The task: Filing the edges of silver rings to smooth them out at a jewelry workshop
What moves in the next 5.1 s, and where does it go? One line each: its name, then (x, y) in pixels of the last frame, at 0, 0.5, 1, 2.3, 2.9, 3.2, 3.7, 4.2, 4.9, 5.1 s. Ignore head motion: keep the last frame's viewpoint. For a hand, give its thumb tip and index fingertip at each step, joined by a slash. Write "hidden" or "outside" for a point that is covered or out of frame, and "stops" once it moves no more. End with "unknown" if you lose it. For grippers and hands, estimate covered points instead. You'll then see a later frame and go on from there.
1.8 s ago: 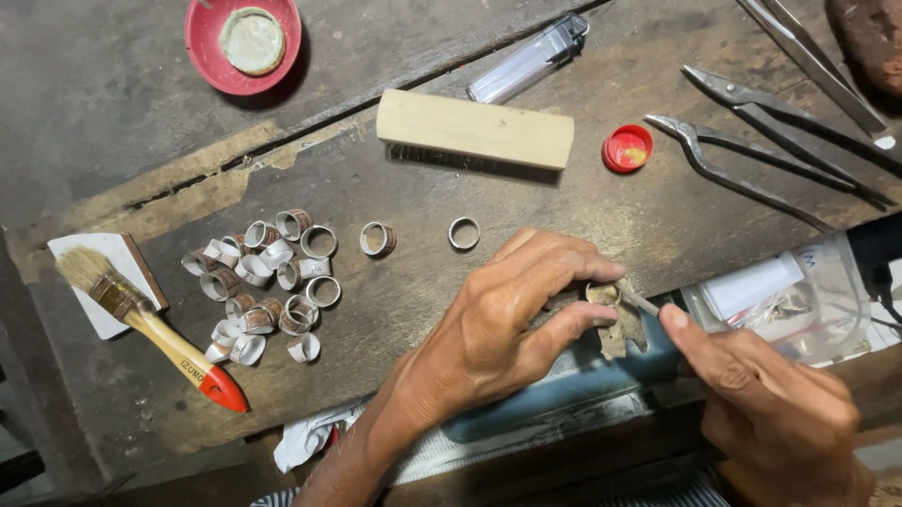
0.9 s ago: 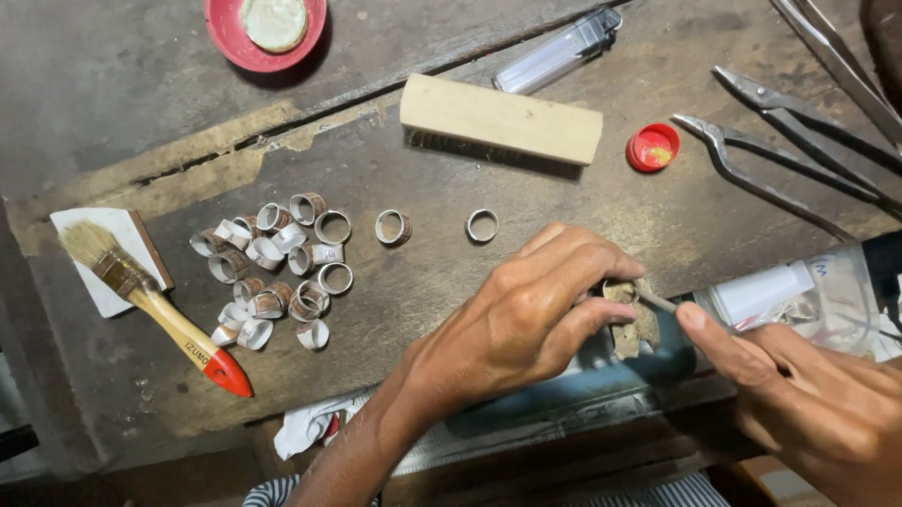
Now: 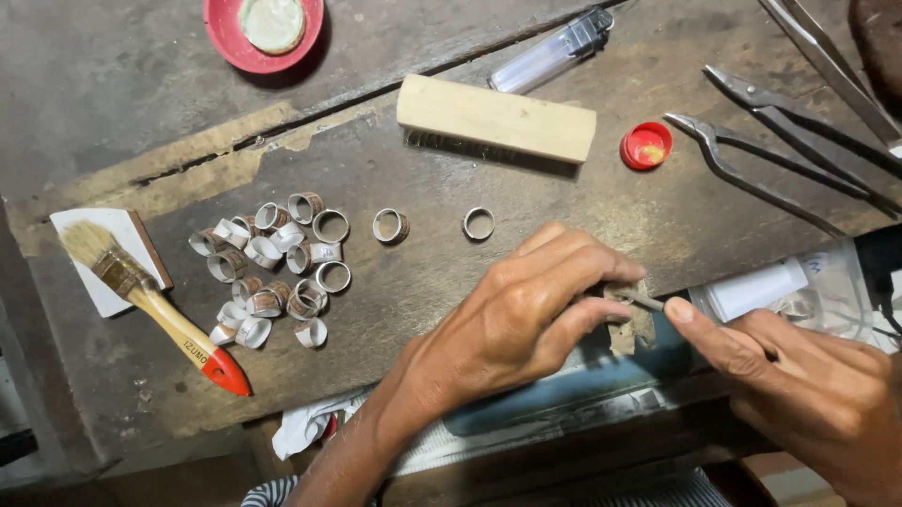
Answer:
silver ring: (620, 290) (621, 289) (624, 284) (639, 298) stops
left hand: (629, 315)/(638, 278) (626, 302)/(643, 267) (631, 302)/(644, 262) (634, 306)/(655, 281) stops
right hand: (736, 367)/(673, 307) (741, 351)/(675, 312) (722, 357)/(675, 318) (672, 365)/(663, 323) (690, 350)/(663, 317) (685, 354)/(667, 318) (672, 353)/(670, 314) (693, 353)/(671, 320) (680, 345)/(671, 308) (675, 359)/(679, 314)

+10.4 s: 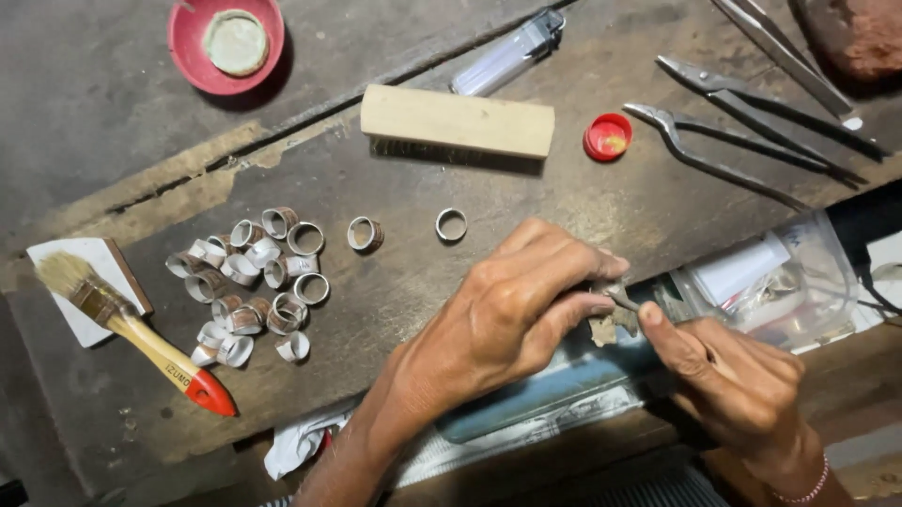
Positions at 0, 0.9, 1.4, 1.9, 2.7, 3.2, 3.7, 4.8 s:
right hand: (648, 364)/(644, 308) (657, 341)/(640, 294) (651, 337)/(638, 294) (654, 354)/(645, 307) (650, 352)/(637, 295) (654, 349)/(642, 303) (661, 352)/(640, 304) (675, 351)/(647, 311)

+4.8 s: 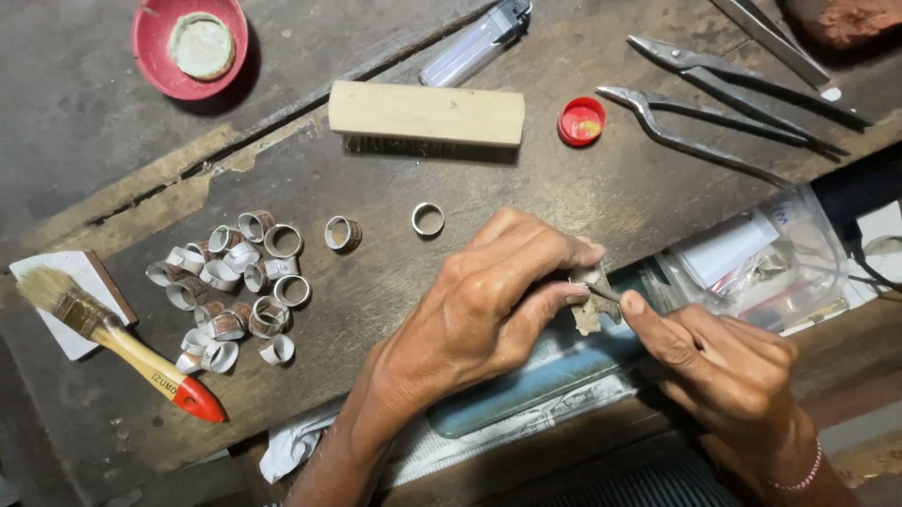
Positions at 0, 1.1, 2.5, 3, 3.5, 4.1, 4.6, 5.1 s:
silver ring: (586, 276) (585, 274) (585, 270) (580, 270) (580, 273) (584, 273) (590, 312) (552, 335)
small metal file: (607, 294) (603, 280) (601, 278) (602, 284) (606, 288) (640, 286) (612, 318) (569, 346)
left hand: (578, 285)/(591, 257) (577, 286)/(592, 255) (577, 285)/(588, 255) (572, 284)/(587, 254) (570, 286)/(586, 256) (579, 290)/(592, 253) (595, 351)/(590, 286) (548, 372)/(544, 313)
right hand: (658, 332)/(627, 292) (648, 315)/(624, 278) (639, 332)/(619, 284) (654, 320)/(624, 286) (657, 317)/(627, 287) (678, 303)/(681, 276) (621, 348)/(623, 307) (575, 354)/(566, 324)

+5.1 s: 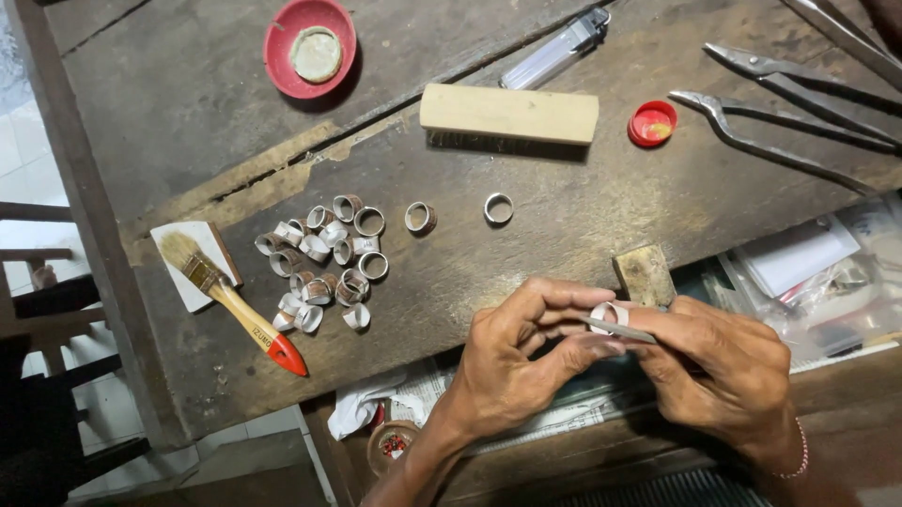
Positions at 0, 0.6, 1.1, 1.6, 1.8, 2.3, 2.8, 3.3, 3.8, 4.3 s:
silver ring: (609, 318) (605, 324) (595, 317) (596, 320) (595, 321) (551, 301) (607, 335) stops
small metal file: (624, 331) (629, 336) (635, 328) (657, 322) (651, 316) (637, 312) (641, 338) (633, 353) (677, 334) (664, 329)
left hand: (604, 351)/(602, 298) (602, 348)/(611, 300) (594, 352)/(599, 298) (595, 349)/(599, 302) (592, 347)/(600, 302) (549, 330)/(552, 283) (591, 362)/(592, 317) (605, 368)/(605, 318) stops
right hand: (630, 338)/(622, 310) (638, 340)/(635, 316) (642, 325)/(642, 306) (661, 326)/(662, 302) (660, 325)/(660, 300) (645, 325)/(644, 295) (644, 346)/(641, 316) (640, 354)/(641, 334) (676, 338)/(674, 316) (667, 332)/(668, 310)

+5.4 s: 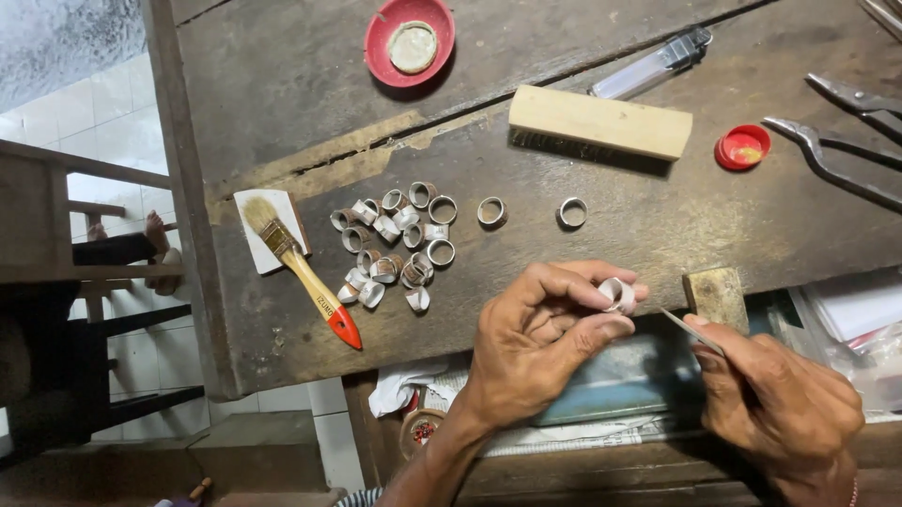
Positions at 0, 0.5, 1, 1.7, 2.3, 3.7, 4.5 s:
silver ring: (615, 296) (584, 282) (581, 278) (590, 278) (621, 268) (708, 266) (700, 260)
small metal file: (692, 332) (687, 329) (685, 327) (679, 330) (767, 307) (739, 306) (741, 295)
left hand: (620, 330)/(601, 307) (597, 314)/(587, 263) (597, 311)/(583, 261) (599, 312)/(589, 260) (632, 296)/(620, 241) (721, 285)/(721, 251) (711, 277)/(710, 244)
right hand: (701, 344)/(704, 321) (700, 347)/(695, 317) (698, 345)/(693, 317) (698, 356)/(691, 317) (792, 343)/(796, 315) (816, 354)/(776, 321) (836, 360)/(785, 307)

